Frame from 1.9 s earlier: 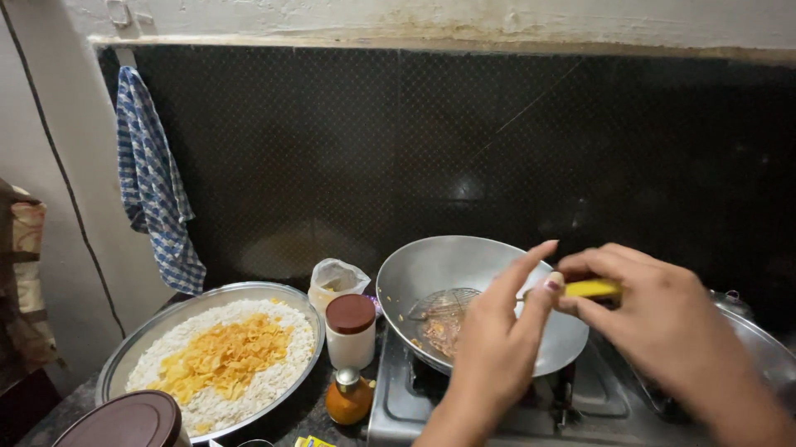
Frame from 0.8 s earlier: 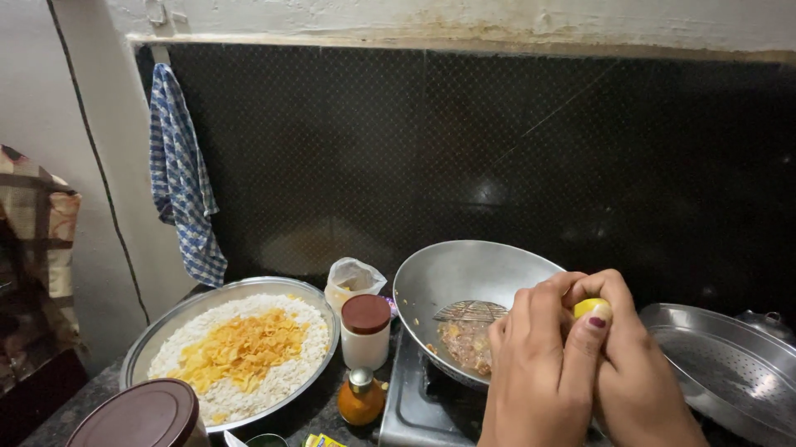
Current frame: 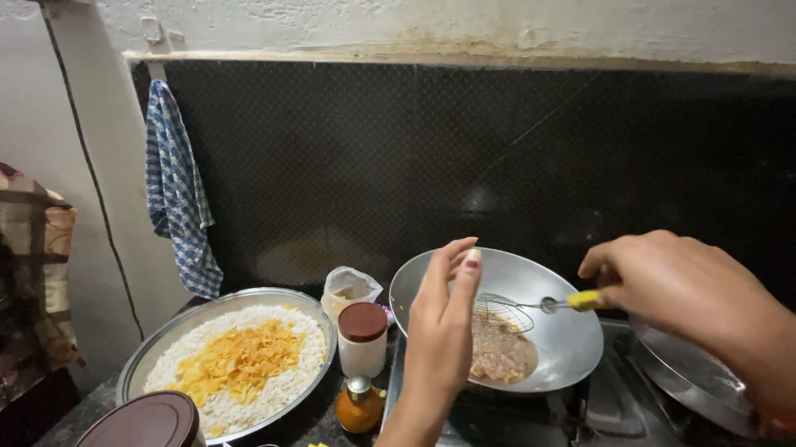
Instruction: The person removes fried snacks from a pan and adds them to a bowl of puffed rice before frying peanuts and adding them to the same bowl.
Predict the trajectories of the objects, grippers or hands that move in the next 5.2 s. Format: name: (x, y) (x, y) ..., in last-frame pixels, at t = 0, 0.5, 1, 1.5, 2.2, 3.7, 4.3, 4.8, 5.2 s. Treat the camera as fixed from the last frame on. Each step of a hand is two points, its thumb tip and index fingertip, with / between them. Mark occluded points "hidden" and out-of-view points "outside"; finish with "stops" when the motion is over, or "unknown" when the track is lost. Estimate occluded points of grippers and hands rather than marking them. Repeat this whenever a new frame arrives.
wire skimmer with yellow handle: (545, 305) (561, 278) (591, 318) (545, 335) (570, 310) (575, 312) (580, 289) (593, 308) (553, 337)
left hand: (468, 256)/(472, 243) (450, 261)/(464, 254) (439, 263)/(453, 255) (425, 258)/(440, 258) (420, 255)/(436, 252) stops
right hand: (588, 291)/(591, 272) (613, 279)/(626, 289) (645, 317)/(641, 313) (587, 337)/(589, 347) (608, 325)/(610, 324) (619, 330)/(618, 324) (619, 313)/(624, 301) (633, 322)/(633, 310) (596, 345)/(589, 338)

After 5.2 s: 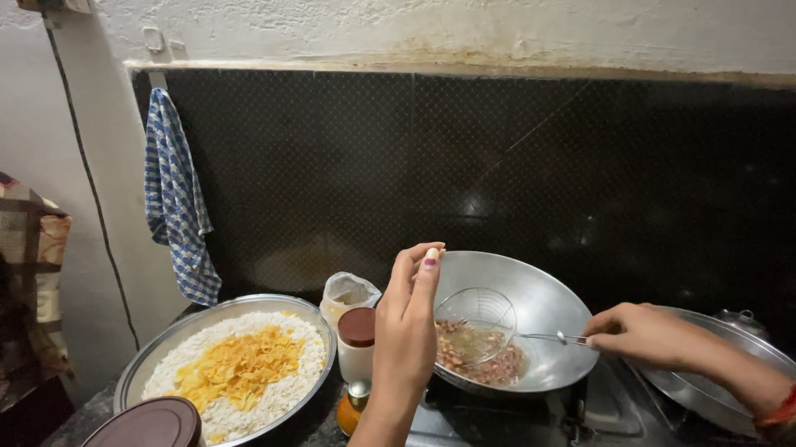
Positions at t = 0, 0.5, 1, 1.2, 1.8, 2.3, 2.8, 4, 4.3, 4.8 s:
wire skimmer with yellow handle: (553, 337) (558, 324) (569, 319) (564, 312) (595, 309) (561, 302) (536, 294) (544, 313) (550, 315) (551, 316)
left hand: (425, 256)/(440, 252) (428, 256)/(444, 254) (432, 257)/(447, 256) (430, 258)/(448, 257) (429, 261)/(444, 255) (447, 266)/(460, 259) (519, 294)/(523, 294) (561, 360)/(559, 346) (568, 362)/(567, 350) (565, 360)/(566, 345)
right hand: (596, 343)/(589, 337) (598, 338)/(597, 331) (619, 339)/(615, 329) (615, 337)/(612, 328) (646, 337)/(648, 321) (606, 337)/(607, 324) (571, 334)/(559, 330) (585, 350)/(551, 354) (588, 354)/(553, 356) (586, 353)/(548, 349)

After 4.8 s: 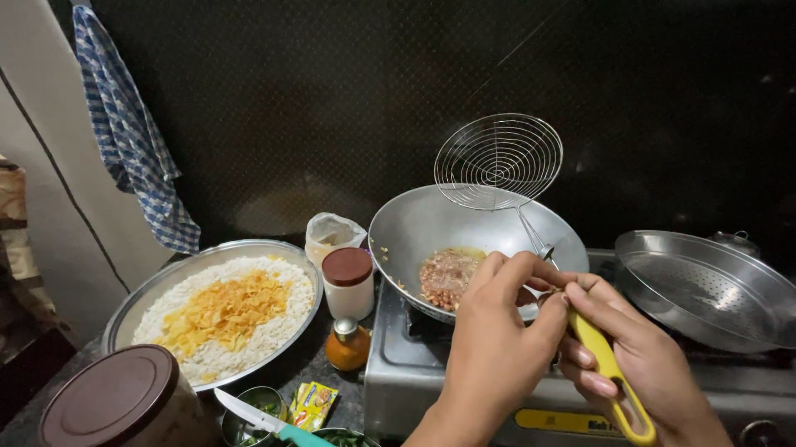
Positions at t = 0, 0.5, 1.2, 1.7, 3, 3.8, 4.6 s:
wire skimmer with yellow handle: (544, 251) (543, 251) (542, 235) (555, 234) (544, 251) (574, 255) (553, 250)
left hand: (559, 298)/(560, 281) (558, 298)/(555, 281) (486, 233)/(489, 223) (448, 211)/(450, 207) (425, 220)/(428, 215) (423, 220)/(426, 213) (413, 216)/(416, 211)
right hand: (581, 288)/(539, 286) (582, 285)/(536, 282) (586, 240)/(561, 250) (586, 240)/(589, 243) (578, 244)/(560, 247) (625, 250)/(602, 249) (587, 243)/(567, 251)

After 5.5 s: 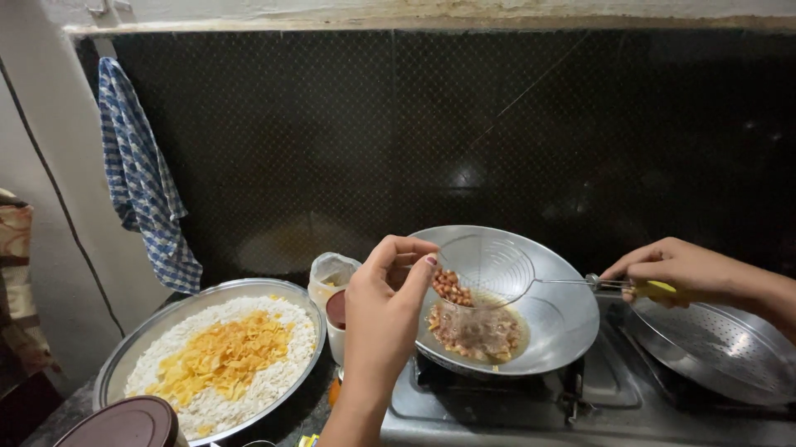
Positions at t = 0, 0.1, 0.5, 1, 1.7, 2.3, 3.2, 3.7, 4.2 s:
wire skimmer with yellow handle: (585, 282) (585, 282) (587, 289) (587, 289) (590, 287) (595, 291) (604, 284) (604, 282) (465, 201)
scoop of fried peanuts: (451, 289) (451, 290) (454, 309) (455, 311) (455, 307) (461, 313) (468, 302) (468, 292) (342, 213)
left hand: (431, 259)/(433, 252) (431, 259)/(433, 252) (431, 257)/(432, 252) (433, 256)/(435, 251) (432, 256)/(434, 250) (433, 257)/(435, 251) (432, 258)/(436, 252) (417, 259)/(420, 251) (258, 241)/(264, 236)
right hand: (623, 269)/(609, 281) (621, 271)/(606, 279) (630, 283)/(608, 287) (631, 285)/(609, 288) (635, 282)/(614, 284) (638, 284)/(619, 287) (647, 276)/(630, 281) (649, 271)/(636, 281) (493, 192)/(488, 204)

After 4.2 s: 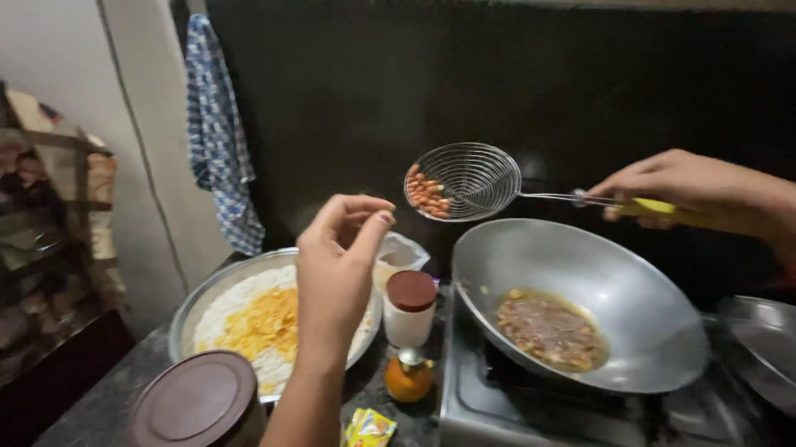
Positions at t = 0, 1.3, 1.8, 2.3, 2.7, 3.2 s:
wire skimmer with yellow handle: (572, 197) (607, 200) (700, 265) (636, 314) (651, 310) (710, 266)
scoop of fried peanuts: (428, 195) (311, 292) stops
scoop of fried peanuts: (551, 330) (551, 330) (551, 330) (494, 308) (502, 290) (594, 277)
left hand: (383, 215)/(386, 210) (393, 209)/(397, 204) (499, 224)/(500, 221) stops
right hand: (611, 191)/(598, 203) (646, 183)/(640, 200) (767, 268)/(734, 259) (687, 317)/(656, 316) (700, 309)/(669, 312) (764, 277)/(741, 268)

